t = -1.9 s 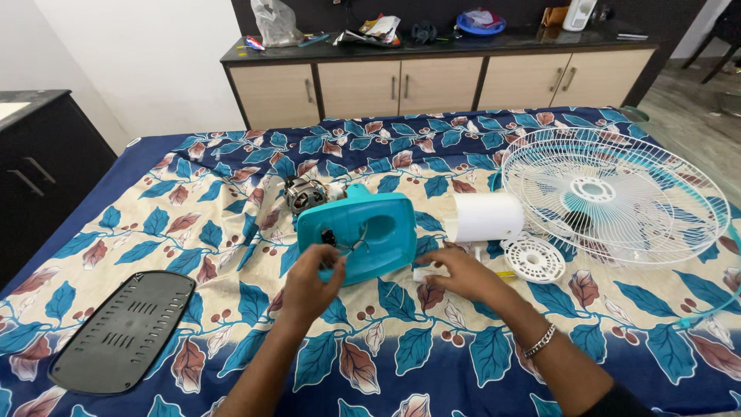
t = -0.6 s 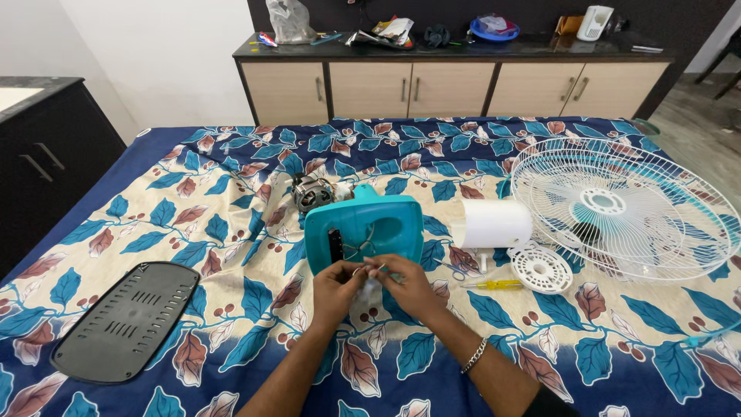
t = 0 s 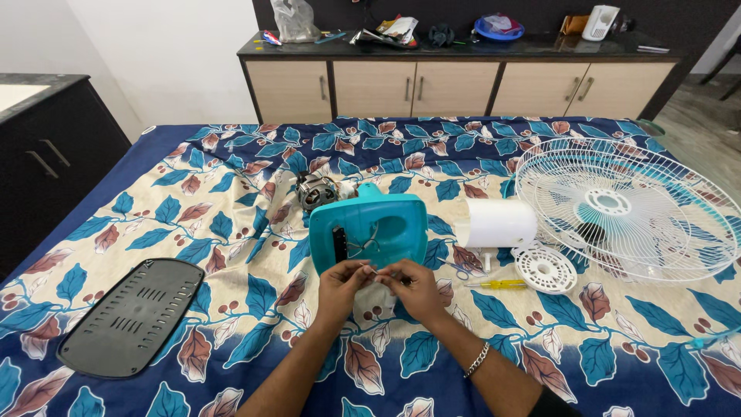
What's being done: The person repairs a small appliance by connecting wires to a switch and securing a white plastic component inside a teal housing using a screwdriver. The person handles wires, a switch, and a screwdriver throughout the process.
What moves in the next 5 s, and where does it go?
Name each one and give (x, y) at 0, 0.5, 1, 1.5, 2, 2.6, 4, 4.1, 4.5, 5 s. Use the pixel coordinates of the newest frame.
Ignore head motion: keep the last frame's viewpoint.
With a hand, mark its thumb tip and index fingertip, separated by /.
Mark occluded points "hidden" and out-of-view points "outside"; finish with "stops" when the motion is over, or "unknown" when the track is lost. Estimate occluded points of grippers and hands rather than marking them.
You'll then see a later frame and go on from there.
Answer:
white cylindrical capacitor with wires: (388, 295) (390, 299) (392, 303) (394, 307) (397, 297) (403, 297) (408, 306) stops
left hand: (365, 269)/(370, 264) (368, 273)/(371, 267) (370, 273)/(374, 266) (375, 281)/(377, 277) (373, 278)/(377, 275) (367, 270)/(370, 264) (367, 282)/(368, 277) (367, 281)/(366, 276) (366, 279)/(366, 272) (362, 276)/(367, 270)

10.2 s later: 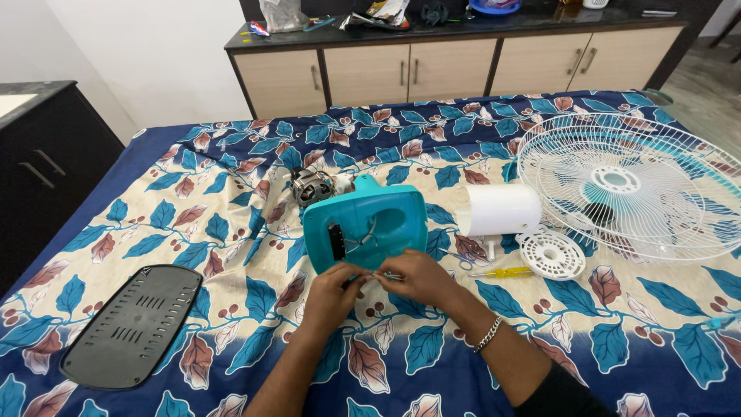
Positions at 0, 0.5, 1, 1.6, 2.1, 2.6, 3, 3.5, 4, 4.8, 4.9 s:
left hand: (366, 278)/(368, 272) (368, 258)/(365, 239) (372, 250)/(372, 240) (359, 262)/(358, 255) (353, 262)/(348, 258) (342, 260)/(335, 240) (334, 255)/(315, 234) (337, 256)/(329, 246) stops
right hand: (378, 282)/(380, 276) (414, 228)/(414, 231) (390, 249)/(394, 239) (373, 254)/(387, 258) (375, 262)/(380, 263) (381, 251)/(389, 259) (380, 248)/(393, 244) (357, 246)/(363, 240) (354, 245)/(361, 242) (350, 243)/(366, 245) (350, 242)/(369, 245)

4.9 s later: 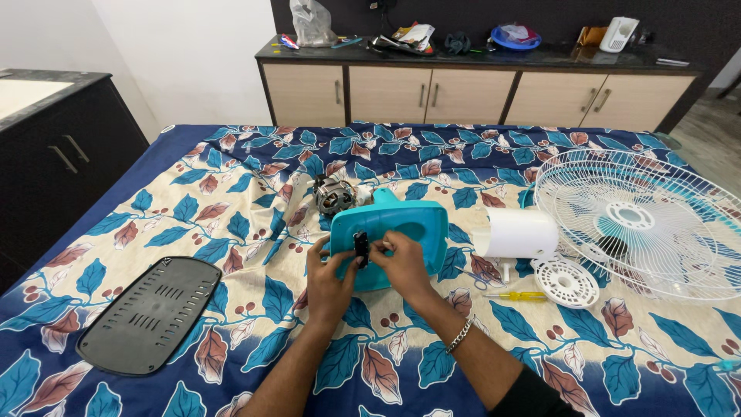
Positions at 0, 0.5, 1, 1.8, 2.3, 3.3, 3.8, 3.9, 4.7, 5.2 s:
white cylindrical capacitor with wires: hidden hidden (393, 284) (408, 279) (421, 276) hidden hidden hidden hidden hidden
left hand: (359, 262)/(352, 253) (359, 262)/(352, 254) (357, 261)/(351, 253) (360, 260)/(354, 253) (354, 258)/(340, 248) (373, 254)/(377, 249) (368, 256)/(369, 249) (368, 255)/(367, 248) (368, 260)/(367, 253) (364, 262)/(370, 256)
right hand: (371, 249)/(389, 254) (369, 244)/(383, 247) (369, 245)/(388, 246) (370, 245)/(385, 248) (437, 228)/(422, 238) (390, 253)/(383, 245) (380, 254)/(374, 245) (380, 255)/(373, 245) (381, 259)/(379, 252) (382, 259)/(378, 257)

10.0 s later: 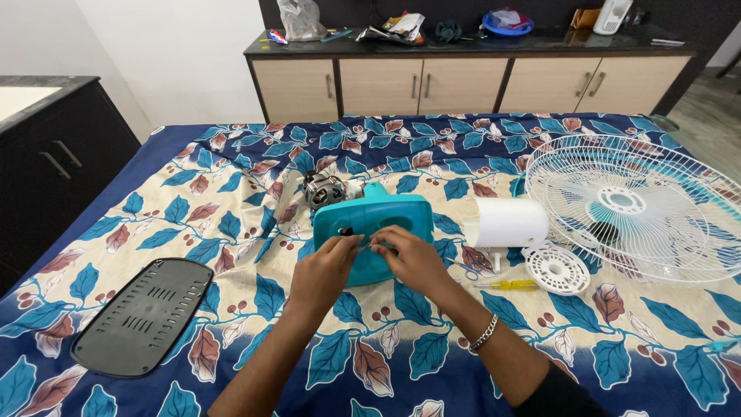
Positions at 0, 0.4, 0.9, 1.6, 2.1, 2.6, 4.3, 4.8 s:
left hand: (358, 250)/(358, 239) (356, 252)/(362, 248) (362, 253)/(367, 259) (375, 248)/(373, 240) (374, 250)/(373, 244) (358, 250)/(368, 241) unknown
right hand: (374, 248)/(374, 244) (374, 251)/(373, 245) (378, 255)/(376, 246) (379, 247)/(377, 241) (377, 250)/(379, 244) (380, 246)/(378, 244) (384, 258)/(383, 247) (394, 243)/(402, 239)

